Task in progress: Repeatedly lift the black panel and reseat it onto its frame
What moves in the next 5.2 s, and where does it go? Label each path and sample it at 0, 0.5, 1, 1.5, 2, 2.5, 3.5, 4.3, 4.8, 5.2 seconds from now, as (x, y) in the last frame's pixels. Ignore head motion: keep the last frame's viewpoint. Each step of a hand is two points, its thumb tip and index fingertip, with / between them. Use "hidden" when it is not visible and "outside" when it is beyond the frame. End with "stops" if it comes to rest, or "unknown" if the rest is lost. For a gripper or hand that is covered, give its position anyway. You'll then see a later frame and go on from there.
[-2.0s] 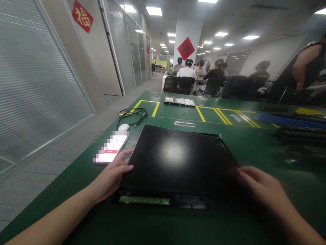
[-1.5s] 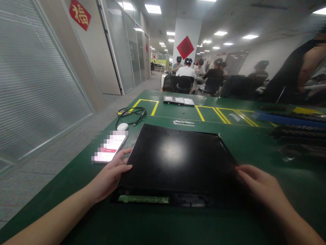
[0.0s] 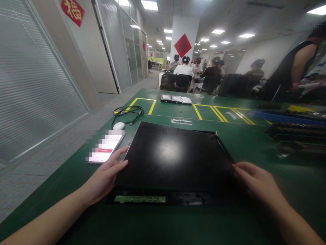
left hand: (131, 160)/(131, 146) (132, 161)/(131, 146) (132, 161)/(131, 146) (133, 162)/(131, 147) (133, 162)/(131, 147) (128, 163)/(131, 149) (132, 166)/(133, 154) (133, 166)/(135, 154) (132, 167)/(135, 155) (129, 179)/(137, 164)

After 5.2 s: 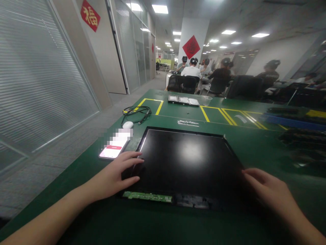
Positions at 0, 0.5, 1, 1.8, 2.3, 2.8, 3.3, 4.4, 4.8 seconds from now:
left hand: (137, 176)/(145, 162) (135, 186)/(146, 173) (132, 186)/(143, 175) (131, 184)/(143, 178) (131, 184)/(142, 178) (132, 184)/(143, 177) (134, 181)/(143, 173) (133, 162)/(140, 157) (133, 159)/(136, 156)

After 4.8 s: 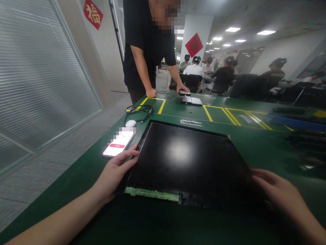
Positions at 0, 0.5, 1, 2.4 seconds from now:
left hand: (137, 157)/(140, 155) (137, 158)/(138, 148) (140, 160)/(140, 147) (141, 170)/(146, 150)

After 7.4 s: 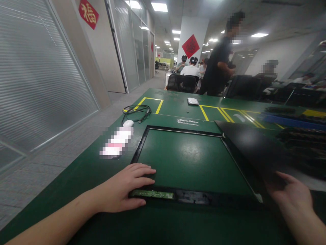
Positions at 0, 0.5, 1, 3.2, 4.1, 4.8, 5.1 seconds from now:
black flat display panel: (257, 154) (258, 155) (260, 155) (180, 150) (182, 142) (190, 147) (193, 145)
left hand: (142, 203)/(157, 185) (142, 202)/(157, 184) (142, 198)/(158, 184) (119, 151)/(130, 136) (135, 156)/(137, 135) (149, 147)/(144, 134) (151, 147)/(147, 134)
right hand: (273, 175)/(281, 168) (272, 175)/(278, 168) (277, 174)/(282, 166) (261, 170)/(244, 157) (243, 162)/(242, 152) (239, 158)/(242, 154) (236, 153)/(237, 148)

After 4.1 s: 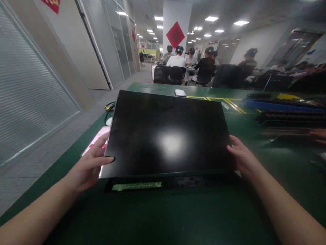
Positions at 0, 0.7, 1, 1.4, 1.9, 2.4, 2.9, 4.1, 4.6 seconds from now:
black flat display panel: (168, 133) (177, 137) (179, 135) (176, 138) (175, 141) (176, 137) (179, 140) (180, 141) (178, 144)
left hand: (117, 153)/(119, 132) (134, 142)/(129, 130) (136, 142)/(131, 130) (136, 142)/(133, 131) (136, 143)/(134, 132) (135, 144)/(130, 131) (137, 146)/(136, 135) stops
right hand: (225, 145)/(225, 137) (222, 142)/(225, 139) (219, 139)/(220, 134) (220, 140)/(221, 134) (222, 144)/(221, 138) stops

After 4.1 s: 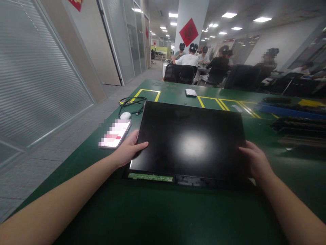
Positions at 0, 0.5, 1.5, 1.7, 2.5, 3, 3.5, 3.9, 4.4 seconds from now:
left hand: (151, 142)/(149, 133) (149, 141)/(148, 132) (149, 140)/(148, 130) (148, 140)/(147, 129) (148, 139)/(146, 129) (147, 139)/(145, 127) (147, 139)/(144, 126) (148, 140)/(145, 128) (149, 140)/(146, 129)
right hand: (238, 146)/(238, 141) (237, 146)/(235, 141) (236, 146)/(233, 139) stops

